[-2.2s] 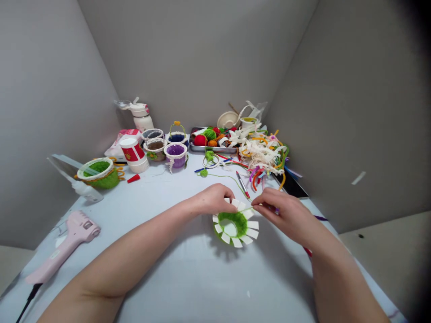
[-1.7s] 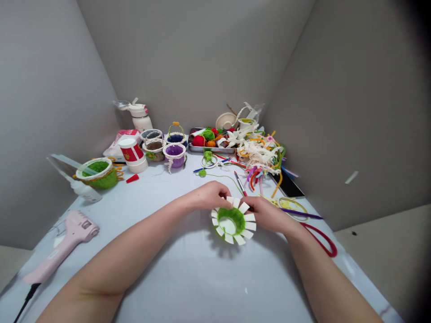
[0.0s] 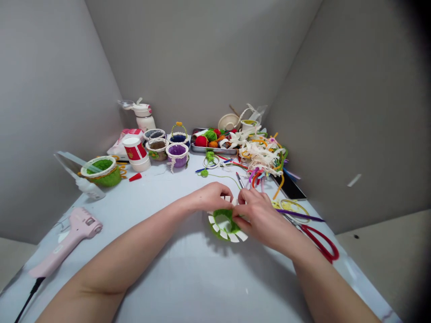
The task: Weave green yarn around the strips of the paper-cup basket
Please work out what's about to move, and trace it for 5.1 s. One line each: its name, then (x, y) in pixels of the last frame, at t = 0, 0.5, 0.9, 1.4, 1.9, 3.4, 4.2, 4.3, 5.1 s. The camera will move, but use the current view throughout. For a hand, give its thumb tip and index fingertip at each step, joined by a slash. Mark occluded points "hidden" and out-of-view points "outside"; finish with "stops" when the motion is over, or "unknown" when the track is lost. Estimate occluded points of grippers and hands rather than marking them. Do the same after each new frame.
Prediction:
left hand: (231, 207)/(231, 206) (233, 210)/(232, 206) (233, 209)/(231, 206) (221, 208)/(225, 205) (230, 207)/(227, 203) (231, 206)/(225, 204) (231, 204)/(225, 202) (230, 204)/(225, 202) (237, 206)/(231, 204)
right hand: (236, 217)/(236, 223) (246, 214)/(246, 218) (248, 218)/(248, 223) (237, 213)/(234, 212) (234, 212)/(232, 212) (234, 216)/(237, 226) (242, 213)/(241, 218) (240, 213)/(240, 218) (240, 208)/(236, 210)

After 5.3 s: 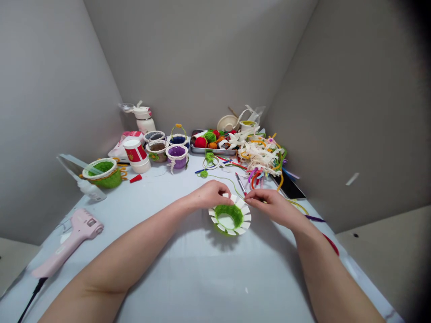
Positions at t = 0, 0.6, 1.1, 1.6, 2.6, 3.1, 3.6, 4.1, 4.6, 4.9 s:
green yarn: (234, 186) (233, 190) (233, 199) (237, 197) stops
right hand: (247, 200)/(244, 205) (242, 208)/(242, 213) (236, 220)/(239, 228) (253, 204)/(251, 211) (232, 212)/(230, 215) (244, 198)/(242, 202) (239, 211)/(240, 218) (235, 215)/(238, 224) (248, 199)/(247, 204) (243, 213)/(242, 218)

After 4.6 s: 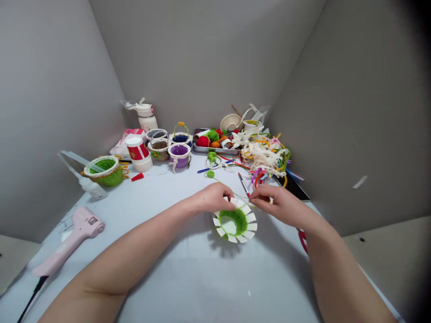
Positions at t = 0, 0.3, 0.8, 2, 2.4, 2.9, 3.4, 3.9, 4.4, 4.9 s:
paper-cup basket with green weaving: (234, 222) (234, 220) (225, 215) (225, 217) (228, 215) (227, 214) (230, 215) stops
left hand: (235, 208)/(232, 207) (232, 206)/(231, 204) (228, 202)/(229, 198) (231, 202)/(231, 201) (233, 206)/(231, 201) (231, 203)/(229, 201) (232, 204)/(233, 196) (235, 202)/(234, 201) (235, 202)/(234, 200) (235, 198)/(233, 200)
right hand: (252, 200)/(250, 205) (247, 214)/(245, 219) (235, 210)/(231, 213) (235, 212)/(238, 220) (244, 205)/(243, 209) (246, 211)/(244, 216) (237, 211)/(235, 212) (238, 203)/(236, 208) (238, 206)/(236, 210) (243, 197)/(240, 202)

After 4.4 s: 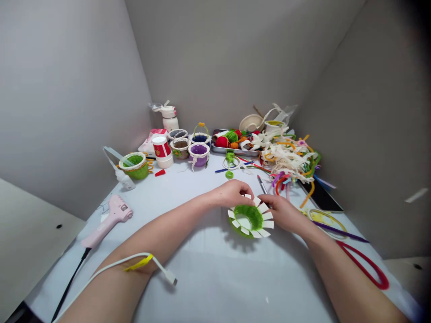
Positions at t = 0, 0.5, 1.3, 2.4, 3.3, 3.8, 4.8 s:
green yarn: (256, 197) (257, 200) (259, 200) (255, 204) (269, 214) stops
white cable with yellow tag: (140, 256) (140, 256) (140, 256) (140, 256) (140, 256) (133, 255) (160, 255)
left hand: (255, 204)/(253, 202) (255, 200)/(252, 202) (262, 198)/(252, 203) (256, 203)/(252, 203) (258, 208)/(252, 206) stops
right hand: (257, 209)/(255, 212) (263, 200)/(259, 205) (264, 202)/(261, 207) (258, 213)/(262, 223) (220, 271)/(214, 265) (163, 279)/(163, 267) (208, 267)/(208, 269)

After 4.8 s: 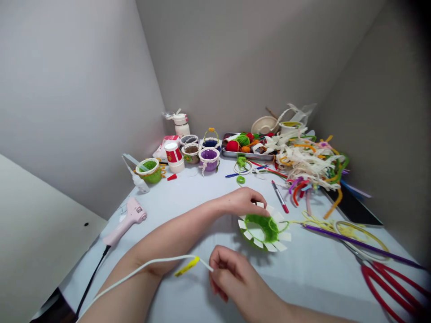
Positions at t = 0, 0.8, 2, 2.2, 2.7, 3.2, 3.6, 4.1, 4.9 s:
green yarn: (284, 224) (284, 224) (272, 207) (271, 214) (274, 205) (268, 203) (268, 203) (270, 207) (269, 202)
left hand: (272, 217)/(265, 214) (271, 215)/(266, 214) (262, 210)/(262, 208) (267, 213)/(263, 212) (274, 209)/(263, 214) (267, 215)/(262, 212) (264, 209)/(261, 211) (279, 203)/(264, 212) (267, 211)/(261, 211)
right hand: (216, 277)/(216, 278) (265, 251)/(261, 258) (278, 222)/(279, 228) (277, 223)/(277, 229) (285, 215)/(285, 220) (278, 208)/(277, 211) (279, 221)/(277, 225) (274, 220)/(268, 223) (280, 206)/(277, 210)

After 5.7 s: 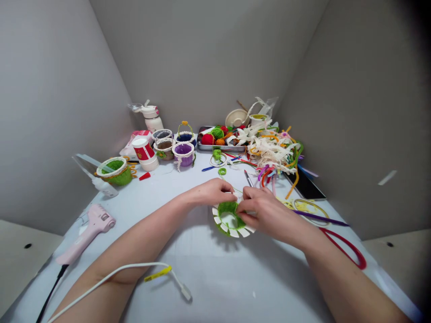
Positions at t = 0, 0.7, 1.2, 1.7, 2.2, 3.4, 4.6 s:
right hand: (241, 212)/(242, 220) (254, 200)/(252, 205) (246, 210)/(243, 213) (243, 208)/(240, 211) (241, 204)/(238, 208) (241, 211)/(243, 219) (246, 211)/(242, 213)

